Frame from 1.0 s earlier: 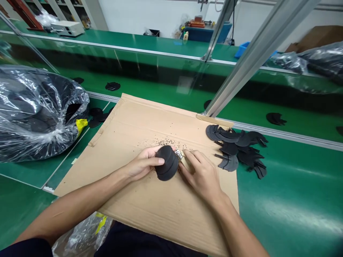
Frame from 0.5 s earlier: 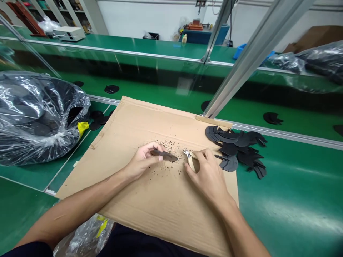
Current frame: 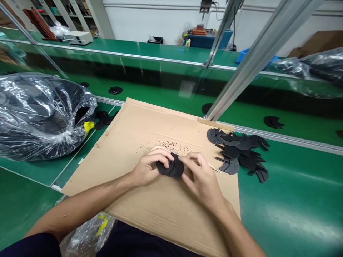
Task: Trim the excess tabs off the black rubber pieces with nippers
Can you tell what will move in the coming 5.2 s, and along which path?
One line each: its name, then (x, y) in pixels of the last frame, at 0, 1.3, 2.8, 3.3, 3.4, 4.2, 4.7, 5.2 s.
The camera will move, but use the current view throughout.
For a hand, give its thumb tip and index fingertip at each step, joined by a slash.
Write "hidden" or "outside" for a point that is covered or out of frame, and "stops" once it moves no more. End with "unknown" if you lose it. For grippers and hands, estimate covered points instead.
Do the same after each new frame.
layered black rubber piece: (170, 166) (162, 101) (148, 101) stops
curved black rubber piece: (207, 109) (207, 109) (184, 151) (183, 164) (185, 166) (182, 165) stops
oval black rubber piece: (107, 120) hidden (108, 124) (181, 160) (183, 166) (170, 157) (179, 165) (177, 164)
left hand: (166, 162)/(167, 168) (160, 97)/(161, 98) (105, 117)/(108, 116) (175, 159)/(173, 159) (173, 166)/(175, 165) (170, 157)/(165, 151) (175, 161)/(178, 154) (178, 168)/(181, 154)
right hand: (184, 167)/(177, 158) (190, 165)/(186, 158) (190, 159)/(194, 148) (185, 164)/(183, 158) (182, 167)/(180, 160) (179, 165)/(178, 157) (176, 169)/(177, 168) (179, 168)/(173, 159)

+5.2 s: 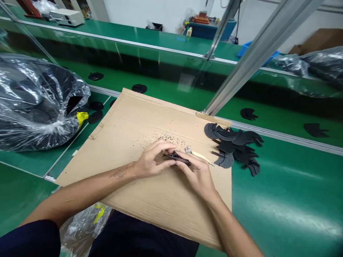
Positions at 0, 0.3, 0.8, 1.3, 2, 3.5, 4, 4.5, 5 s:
nippers with cream handles: (197, 155) (197, 155) (197, 155) (197, 155) (197, 155) (183, 157) (180, 158) (182, 157) (184, 154)
curved black rubber piece: (177, 158) (175, 162) (176, 164) (175, 165) (168, 171) (161, 143) (161, 144) (160, 144) (162, 147)
oval black rubber piece: (175, 157) (173, 161) (175, 163) (174, 164) (168, 171) (161, 142) (162, 143) (162, 143) (167, 144)
left hand: (175, 161)/(179, 147) (176, 163)/(183, 154) (176, 164)/(184, 157) (177, 170)/(182, 161) (177, 168)/(178, 168) (163, 138)/(167, 133) (164, 139)/(169, 135) (165, 138)/(167, 133) (166, 142)/(163, 137)
right hand: (176, 160)/(170, 152) (178, 161)/(168, 154) (177, 162)/(169, 160) (176, 164)/(167, 163) (179, 165)/(179, 165) (179, 159)/(179, 146) (178, 163)/(174, 147) (181, 160)/(176, 146) (183, 155)/(181, 144)

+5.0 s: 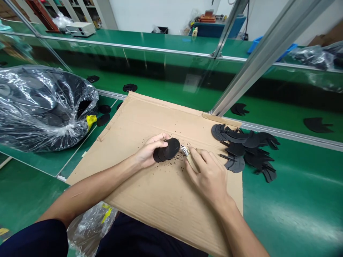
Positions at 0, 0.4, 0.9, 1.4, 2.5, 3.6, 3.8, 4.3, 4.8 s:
nippers with cream handles: (189, 157) (189, 157) (186, 160) (185, 159) (191, 155) (194, 154) (200, 156) (207, 158) (213, 160)
curved black rubber piece: (167, 150) (168, 144) (169, 142) (171, 146) (168, 158) (173, 159) (172, 149) (177, 160) (176, 161)
oval black rubber piece: (171, 147) (170, 140) (170, 140) (173, 144) (171, 152) (173, 153) (169, 147) (178, 161) (180, 164)
left hand: (170, 145)/(167, 139) (168, 139)/(169, 135) (168, 142)/(172, 132) (171, 146)/(174, 140) (171, 155)/(181, 144) (175, 155)/(178, 143) (173, 148)/(169, 142) (180, 162)/(171, 160) (182, 161)/(183, 158)
right hand: (189, 158)/(186, 146) (188, 158)/(188, 147) (185, 161)/(185, 149) (187, 159)/(184, 149) (191, 155)/(191, 145) (194, 156)/(195, 145) (199, 156)/(202, 153) (189, 160)/(186, 154) (192, 162)/(183, 164)

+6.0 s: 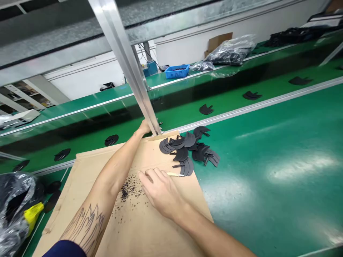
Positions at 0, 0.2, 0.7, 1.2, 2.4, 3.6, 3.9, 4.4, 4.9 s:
nippers with cream handles: (170, 174) (170, 174) (170, 174) (170, 174) (170, 174) (170, 174) (163, 179) (143, 188) (139, 198)
curved black rubber piece: hidden (130, 125) (107, 204) (114, 192) (118, 205) (111, 214) (84, 202) (75, 209) (80, 214)
oval black rubber piece: (53, 187) (53, 187) (53, 187) hidden (144, 195) (138, 206) (126, 187) (123, 194) (124, 201)
left hand: (159, 124)/(155, 121) (136, 122)/(133, 122) (91, 180)/(96, 179) (61, 165)/(60, 164) (117, 200)/(120, 185) (118, 217)/(119, 202) (103, 183)/(109, 183) (99, 183)/(110, 186) (99, 190)/(112, 192)
right hand: (146, 184)/(138, 174) (144, 181)/(136, 172) (124, 194)/(128, 191) (130, 183)/(135, 180) (120, 199)/(141, 203) (124, 206)/(115, 211) (145, 189)/(149, 171) (131, 195)/(120, 187) (126, 206)/(111, 196)

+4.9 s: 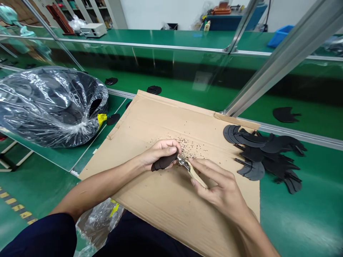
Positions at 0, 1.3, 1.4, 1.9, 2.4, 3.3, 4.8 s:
nippers with cream handles: (192, 171) (203, 172) (203, 172) (213, 166) (211, 168) (196, 168) (222, 163)
curved black rubber piece: (165, 160) (174, 153) (174, 153) (169, 140) (169, 137) (174, 147) (176, 145)
oval black rubber piece: (165, 159) (177, 151) (177, 151) (170, 140) (169, 136) (174, 146) (174, 143)
left hand: (178, 148)/(177, 153) (181, 149)/(184, 143) (181, 149)/(184, 142) (176, 141)/(175, 132) (174, 136)/(170, 133) (176, 144)/(180, 138) (176, 142)/(172, 138)
right hand: (193, 176)/(185, 159) (204, 165)/(189, 166) (205, 164)/(189, 166) (219, 157)/(193, 153) (203, 173)/(194, 147) (190, 166)/(185, 150) (212, 158)/(213, 151)

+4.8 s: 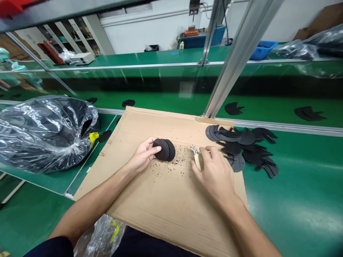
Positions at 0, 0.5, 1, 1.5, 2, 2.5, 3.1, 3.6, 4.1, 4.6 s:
nippers with cream handles: (197, 157) (206, 160) (212, 164) (222, 168) stops
curved black rubber piece: (164, 150) (168, 100) (161, 108) (154, 106) stops
curved black rubber piece: (234, 109) (234, 109) (234, 109) (234, 109) (233, 108) (186, 157) (185, 161) (185, 163) (173, 169) (169, 172)
oval black rubber piece: (160, 148) (168, 99) (163, 108) hidden hidden hidden hidden hidden hidden hidden
oval black rubber piece: (105, 136) (105, 136) (105, 136) (105, 136) (105, 136) (105, 136) (107, 134) (161, 141) (168, 152) (171, 168)
left hand: (162, 147)/(159, 144) (169, 102)/(169, 101) (159, 107)/(159, 108) (197, 108)/(195, 107) (223, 107)/(218, 103) (180, 151)/(179, 146) (111, 129)/(108, 128) (157, 141)/(160, 144) (166, 153)/(166, 147) (167, 165)/(175, 154)
right hand: (196, 157)/(197, 150) (193, 158)/(200, 158) (192, 162)/(200, 159) (189, 165)/(199, 160) (184, 167)/(196, 160) (183, 159)/(182, 144) (182, 156)/(184, 158) (181, 162)/(183, 156) (175, 168)/(173, 162) (174, 168)/(175, 169)

